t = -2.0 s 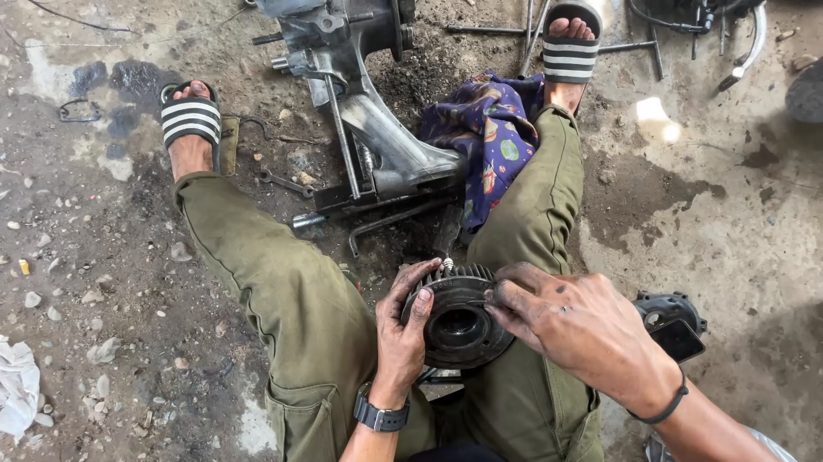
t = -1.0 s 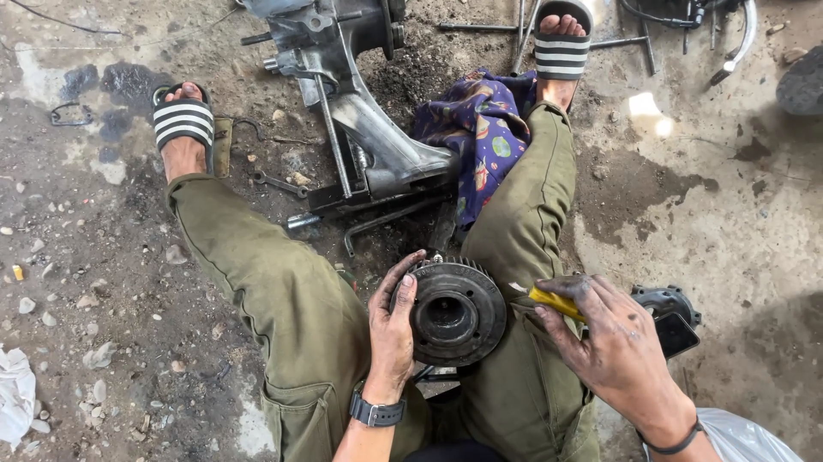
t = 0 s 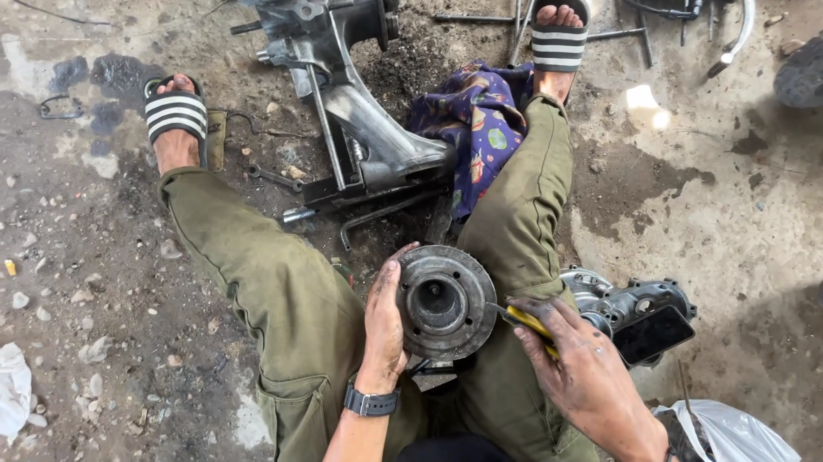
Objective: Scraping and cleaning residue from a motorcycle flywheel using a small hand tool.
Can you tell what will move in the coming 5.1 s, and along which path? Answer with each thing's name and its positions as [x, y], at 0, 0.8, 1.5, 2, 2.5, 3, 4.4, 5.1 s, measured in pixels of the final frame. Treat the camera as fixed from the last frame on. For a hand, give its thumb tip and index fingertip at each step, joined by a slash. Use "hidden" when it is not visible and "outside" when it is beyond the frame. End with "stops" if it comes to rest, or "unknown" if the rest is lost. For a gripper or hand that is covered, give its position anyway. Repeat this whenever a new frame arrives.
round finned metal flywheel: [442, 302] [441, 303] [445, 310] [441, 305] [442, 306] [442, 308] [441, 322] [440, 318]
yellow utility knife: [527, 322] [514, 334] [510, 353] [507, 343] [504, 352] [511, 353] [504, 366] [503, 360]
left hand: [392, 265]/[415, 247] [390, 267]/[412, 247] [385, 286]/[401, 262] [378, 296]/[391, 265] [378, 299]/[391, 269] [378, 302]/[393, 272] [408, 342]/[383, 323] [404, 334]/[389, 314]
right hand: [520, 336]/[512, 303] [508, 350]/[508, 328] [502, 368]/[512, 352] [498, 357]/[509, 340] [496, 365]/[501, 348] [500, 362]/[505, 340] [490, 372]/[500, 347] [490, 364]/[497, 339]

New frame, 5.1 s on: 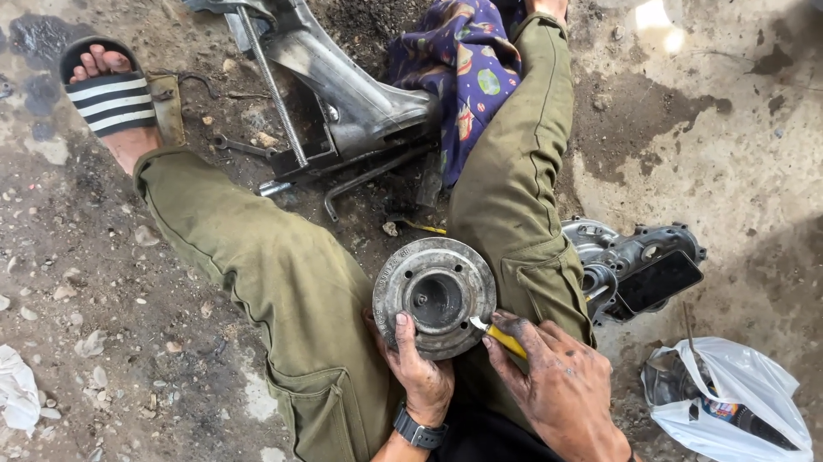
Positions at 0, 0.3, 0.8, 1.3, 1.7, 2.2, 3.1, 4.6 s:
right hand: [490, 344]/[497, 317] [489, 340]/[498, 316] [490, 338]/[501, 316] [488, 337]/[502, 319] [490, 348]/[497, 319] [491, 347]/[501, 320] [490, 330]/[514, 322] [491, 328]/[510, 317]

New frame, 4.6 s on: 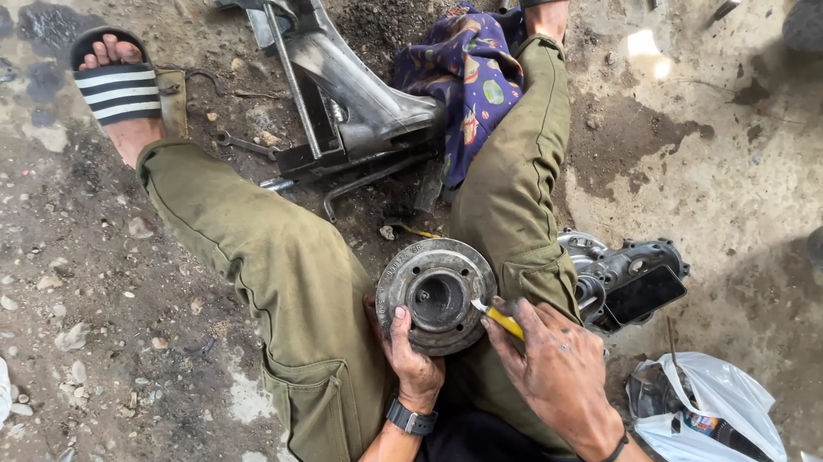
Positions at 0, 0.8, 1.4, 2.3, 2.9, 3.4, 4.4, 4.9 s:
yellow utility knife: [504, 321] [500, 312] [498, 308] [499, 304] [498, 298] [499, 300] [495, 289] [495, 287]
left hand: [396, 312]/[382, 287] [393, 309]/[395, 284] [391, 308]/[394, 283] [388, 306]/[395, 279] [389, 305]/[396, 282] [388, 305]/[395, 280] [373, 299]/[395, 267] [370, 300]/[388, 269]
right hand: [488, 325]/[507, 316] [483, 316]/[501, 300] [483, 316]/[500, 300] [484, 311]/[504, 304] [480, 306]/[501, 293] [484, 308]/[504, 298] [479, 298]/[491, 281] [478, 296]/[495, 282]

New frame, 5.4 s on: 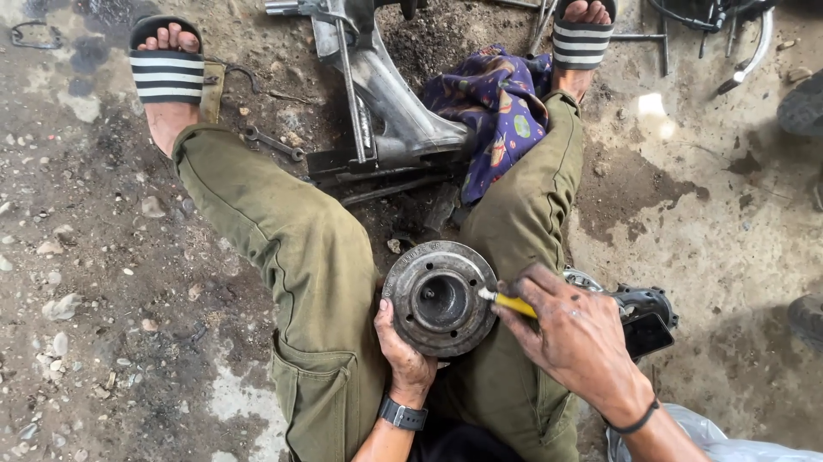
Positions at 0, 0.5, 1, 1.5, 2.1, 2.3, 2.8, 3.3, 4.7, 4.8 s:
yellow utility knife: [514, 304] [510, 320] [513, 308] [513, 303] [511, 301] [509, 299] [515, 305] [518, 302] [515, 310] [516, 300]

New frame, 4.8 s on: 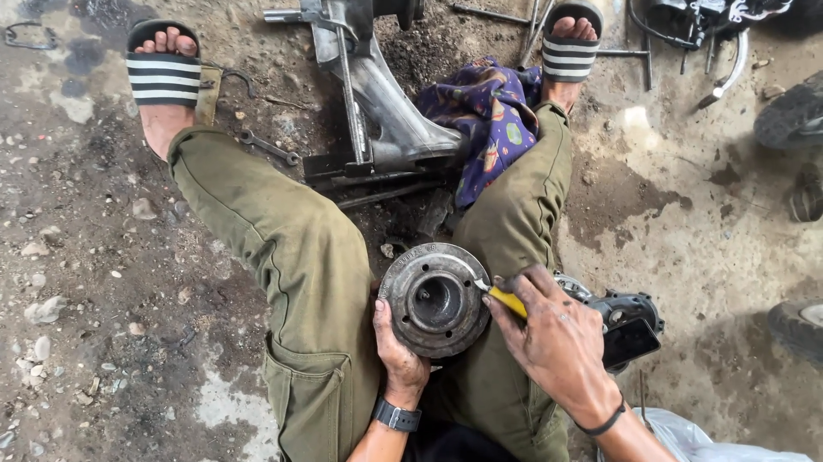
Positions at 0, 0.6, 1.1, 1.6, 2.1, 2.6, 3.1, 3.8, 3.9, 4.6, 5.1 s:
yellow utility knife: [508, 300] [508, 312] [513, 315] [537, 311] [551, 312] [499, 348] stops
left hand: [376, 307]/[393, 282] [373, 304]/[395, 279] [374, 303]/[395, 275] [371, 305]/[389, 279] [374, 308]/[387, 282] [374, 313]/[390, 289] [394, 336]/[383, 318] [377, 322]/[382, 298] [378, 327]/[377, 307] [381, 331]/[377, 310] [398, 333]/[379, 316]
right hand: [490, 303]/[508, 287] [493, 319]/[510, 305] [494, 319]/[509, 298] [528, 306]/[542, 317] [547, 303]/[573, 324] [496, 367]/[495, 328] [491, 356]/[496, 328] stops

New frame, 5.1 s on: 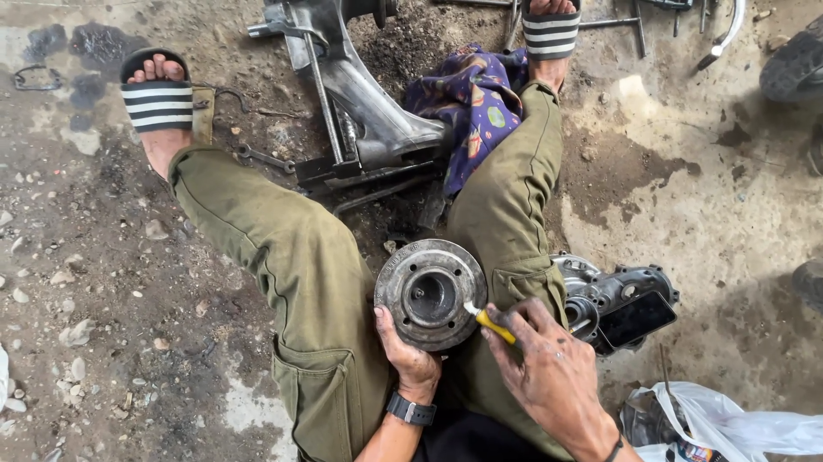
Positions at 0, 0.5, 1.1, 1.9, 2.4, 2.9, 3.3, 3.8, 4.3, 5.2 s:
left hand: [401, 326]/[382, 311] [375, 317]/[382, 292] [388, 325]/[378, 306] [374, 314]/[380, 290] [371, 310]/[382, 282] [378, 321]/[376, 303] [374, 316]/[384, 290] [386, 317]/[380, 296] [372, 302]/[384, 274] [376, 308]/[381, 286]

